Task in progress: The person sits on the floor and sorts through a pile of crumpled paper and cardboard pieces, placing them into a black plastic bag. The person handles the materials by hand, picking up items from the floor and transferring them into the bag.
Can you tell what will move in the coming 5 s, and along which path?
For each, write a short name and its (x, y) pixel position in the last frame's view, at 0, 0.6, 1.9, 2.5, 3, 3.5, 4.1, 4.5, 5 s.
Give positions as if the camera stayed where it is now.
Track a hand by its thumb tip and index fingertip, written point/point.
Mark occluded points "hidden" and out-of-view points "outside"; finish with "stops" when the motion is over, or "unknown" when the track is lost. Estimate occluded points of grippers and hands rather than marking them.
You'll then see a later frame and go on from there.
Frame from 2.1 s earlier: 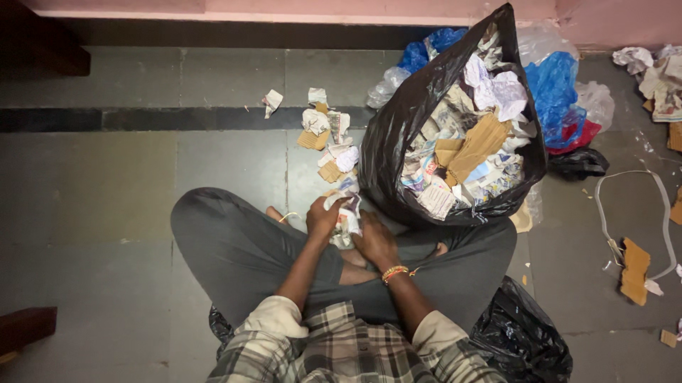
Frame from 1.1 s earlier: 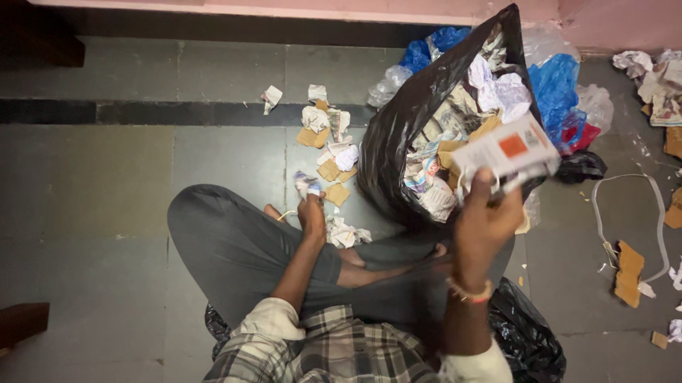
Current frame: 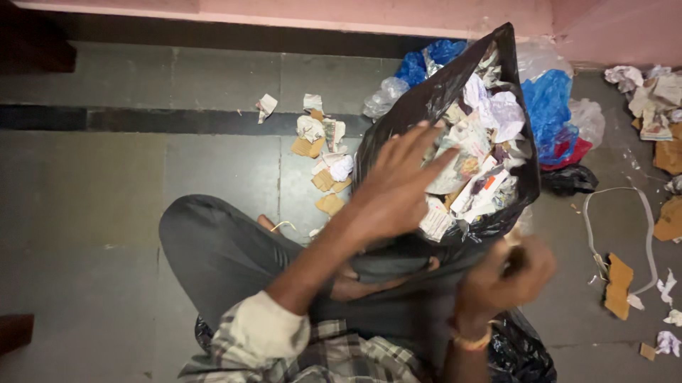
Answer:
small folded paper scrap: (265, 106) (265, 106) (287, 125) (294, 123) (302, 153) (330, 166) (352, 179) (327, 194) (312, 203)
bunch of crumpled newspaper and torn cardboard: (311, 132) (311, 132) (292, 162) (362, 229) (482, 145) (476, 165) stops
crumpled newspaper bits: (323, 225) (323, 225) (323, 225) (323, 225) (323, 225) (323, 225) (323, 225) (323, 225) (318, 207)
left hand: (410, 190)/(454, 146) (269, 151)/(254, 130) (289, 149)/(282, 131) (299, 147)/(299, 127) (293, 161)/(296, 161) (338, 171)/(335, 159) (353, 176)/(351, 155) (312, 229)/(302, 211) (322, 208)/(315, 194)
right hand: (507, 237)/(519, 233) (328, 251)/(335, 219) (306, 175)/(300, 162) (369, 246)/(383, 234) (485, 174)/(520, 150) (547, 204)/(569, 197) (410, 275)/(418, 272) (330, 241)/(343, 208) (319, 224)/(326, 196)

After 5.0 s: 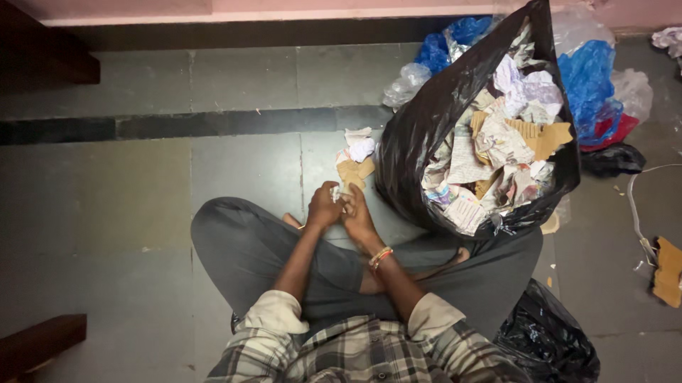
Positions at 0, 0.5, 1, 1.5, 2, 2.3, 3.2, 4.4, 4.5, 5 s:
small folded paper scrap: (335, 193) (309, 188) (312, 188) (309, 186) (311, 186) (315, 185) hidden hidden hidden hidden
crumpled white paper ball: (361, 149) (355, 143) (352, 181) (345, 198) (542, 136) hidden hidden hidden hidden hidden
crumpled newspaper bits: (341, 196) (314, 191) (318, 190) (316, 189) (319, 190) (322, 188) hidden hidden hidden hidden
small brown cardboard scrap: (350, 170) (340, 167) (346, 217) (346, 217) (346, 217) (346, 217) (357, 209) (525, 182) stops
flat torn newspaper scrap: (355, 136) (355, 132) (341, 176) (331, 182) (331, 182) (331, 182) (331, 182) (331, 182) (331, 182) (341, 191)
left hand: (344, 198)/(336, 184) (311, 186)/(312, 182) (313, 187)/(314, 182) (312, 187)/(312, 179) (315, 187)/(316, 179) (318, 187)/(319, 179) (362, 218)/(347, 198) (550, 166)/(545, 105) (545, 178)/(549, 112) (408, 121)/(398, 98)
right hand: (341, 214)/(347, 186) (333, 179)/(340, 140) (345, 198)/(338, 188) (348, 206)/(343, 191) (538, 149)/(551, 128) (490, 116)/(491, 95) (467, 234)/(464, 235) (364, 248)/(370, 230) (364, 246)/(372, 224) (368, 241)/(365, 236)

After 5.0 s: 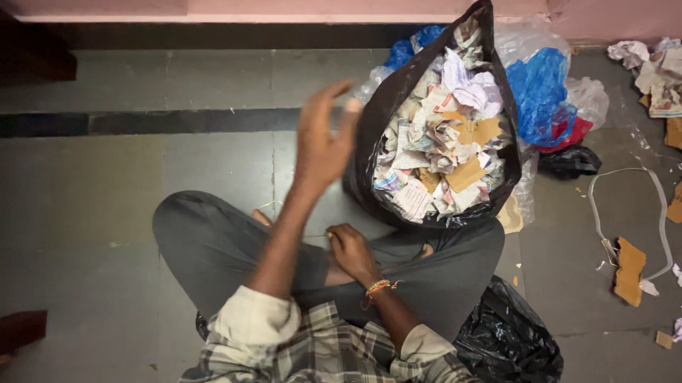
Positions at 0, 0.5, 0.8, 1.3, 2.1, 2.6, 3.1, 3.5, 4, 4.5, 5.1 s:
flat torn newspaper scrap: (312, 187) (321, 196) (317, 192) (305, 182) (424, 145) hidden hidden hidden hidden hidden hidden
rectangular brown cardboard strip: hidden hidden hidden (317, 216) (317, 214) (351, 249) (431, 130) (389, 128) hidden hidden (388, 129)
beige egg carton piece: (510, 215) (510, 215) (510, 215) (510, 215) (510, 215) (510, 215) (510, 215) (510, 215) (510, 215) (510, 215) (519, 199)
left hand: (352, 111)/(344, 90) (312, 197)/(316, 191) (313, 196)/(314, 190) (305, 187)/(300, 182) (412, 158)/(410, 139) (388, 151)/(358, 118) (379, 147)/(374, 142) (373, 149)/(371, 145) (376, 156)/(375, 154) (378, 167)/(376, 163) (351, 175)/(347, 169)
right hand: (331, 235)/(329, 230) (329, 236)/(327, 233) (327, 222)/(336, 203) (327, 226)/(331, 208) (325, 233)/(329, 215) (366, 269)/(374, 259) (427, 167)/(453, 144) (388, 152)/(406, 118) (387, 152)/(398, 132) (427, 152)/(436, 120) (503, 199)/(531, 199)

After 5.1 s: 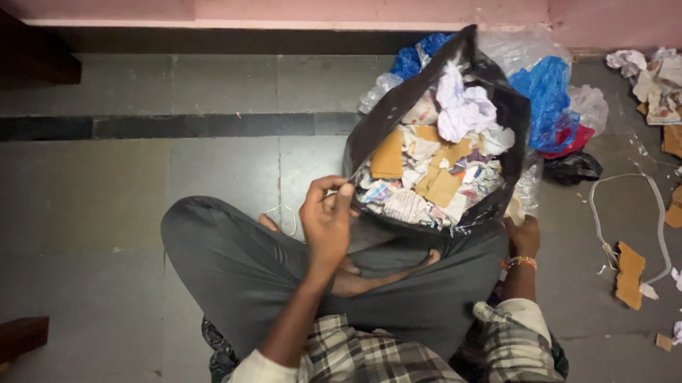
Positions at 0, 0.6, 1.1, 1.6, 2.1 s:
large black garbage bag: (437, 140) (408, 153) stops
beige egg carton piece: (516, 210) (568, 198) (502, 159) (387, 172) (382, 171)
left hand: (348, 189)/(344, 182) (310, 196)/(303, 188) (369, 198)/(333, 165) (321, 179)/(322, 173) (361, 199)/(336, 172)
right hand: (500, 209)/(528, 208) (577, 226)/(594, 222) (525, 185)/(545, 167) (371, 235)/(385, 190) (360, 213)/(365, 173)

